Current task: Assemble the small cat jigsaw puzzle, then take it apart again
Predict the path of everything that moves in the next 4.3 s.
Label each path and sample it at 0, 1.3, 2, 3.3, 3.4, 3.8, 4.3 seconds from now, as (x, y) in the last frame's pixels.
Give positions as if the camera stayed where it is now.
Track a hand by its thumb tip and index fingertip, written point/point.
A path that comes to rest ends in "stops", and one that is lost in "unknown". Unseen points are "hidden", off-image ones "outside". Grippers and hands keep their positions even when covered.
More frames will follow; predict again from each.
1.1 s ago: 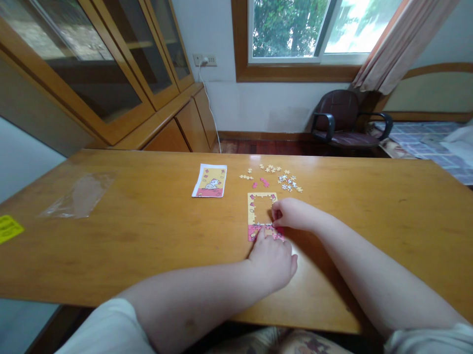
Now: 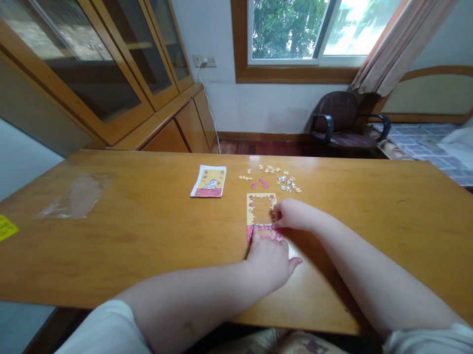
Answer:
pink puzzle piece: (253, 186) (253, 186) (253, 186) (253, 186) (253, 186) (256, 186) (260, 215)
left hand: (300, 261)/(280, 250) (307, 283)/(290, 272) stops
right hand: (275, 229)/(279, 224) (273, 189)/(268, 183) (267, 182)/(259, 182) (271, 190)/(266, 190) (263, 186)/(257, 186) (256, 186)/(255, 186) (264, 214)/(264, 215)

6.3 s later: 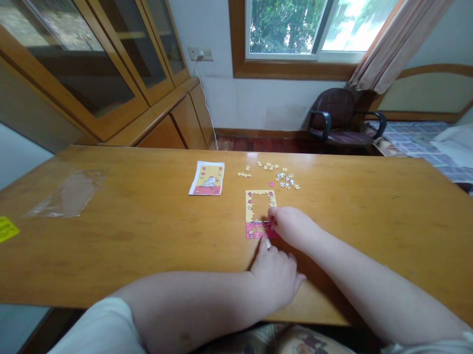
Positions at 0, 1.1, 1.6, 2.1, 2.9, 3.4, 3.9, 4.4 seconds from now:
pink puzzle piece: hidden (277, 211) (277, 211) (275, 210) (279, 215) (278, 213) (276, 223) (280, 222)
left hand: (305, 277)/(285, 265) (306, 271)/(287, 255) (305, 269)/(286, 254) (306, 280)/(288, 265) (305, 282)/(286, 269) stops
right hand: (276, 225)/(272, 223) (283, 235)/(275, 235) (282, 234)/(275, 234) (281, 212)/(270, 208) (281, 215)/(278, 218) (280, 215)/(276, 214) (279, 227)/(274, 225) (285, 225)/(281, 224)

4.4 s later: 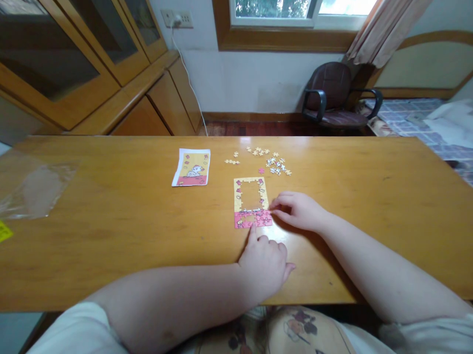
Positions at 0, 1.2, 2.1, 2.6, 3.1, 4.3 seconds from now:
pink puzzle piece: (271, 209) (268, 209) (258, 215) (243, 214) (244, 216) (244, 219)
right hand: (275, 212)/(271, 212) (274, 213)/(267, 212) (263, 222)/(258, 217) (246, 214)/(244, 214) (246, 218)/(242, 216) (263, 188)/(257, 184)

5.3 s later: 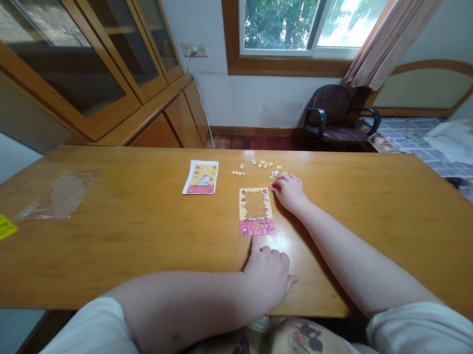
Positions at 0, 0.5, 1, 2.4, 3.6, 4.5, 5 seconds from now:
pink puzzle piece: (272, 187) (272, 194) (264, 219) (256, 226) stops
left hand: (297, 279)/(280, 263) (297, 279)/(279, 265) (297, 279)/(279, 264) (284, 281)/(271, 265) (247, 242)/(254, 236) (249, 244)/(255, 232) (249, 244)/(257, 231)
right hand: (272, 187)/(272, 188) (273, 198)/(271, 197) (272, 219)/(273, 221) (275, 237)/(266, 224) (265, 250)/(261, 228) stops

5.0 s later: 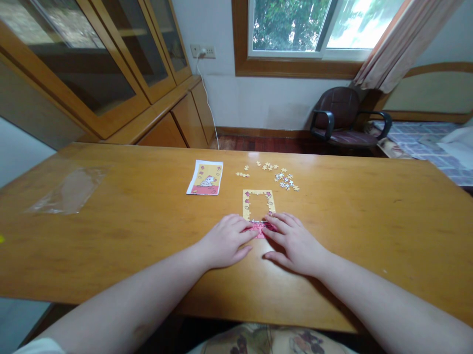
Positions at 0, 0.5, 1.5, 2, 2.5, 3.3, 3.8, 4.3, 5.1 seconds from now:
left hand: (251, 247)/(260, 235) (251, 248)/(260, 230) (252, 251)/(260, 228) (244, 203)/(242, 182) (245, 236)/(246, 191) (249, 233)/(249, 194) (250, 224)/(252, 197) (282, 271)/(277, 242) (277, 268)/(274, 243)
right hand: (266, 258)/(262, 231) (267, 255)/(263, 232) (266, 253)/(262, 229) (296, 181)/(295, 180) (283, 184)/(283, 185) (282, 190)/(283, 190) stops

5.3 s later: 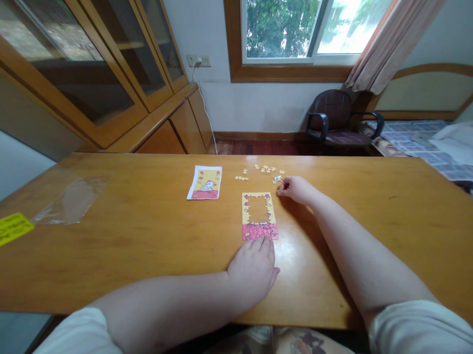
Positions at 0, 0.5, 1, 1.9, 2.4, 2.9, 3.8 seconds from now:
white patterned puzzle piece: (279, 191) (262, 224) (264, 224) (262, 222) (260, 221) stops
right hand: (279, 194)/(281, 193) (265, 227)/(264, 229) (272, 227)/(269, 229) (262, 249)/(265, 231) (261, 247)/(262, 227) (260, 248)/(261, 226) (258, 240)/(260, 226)

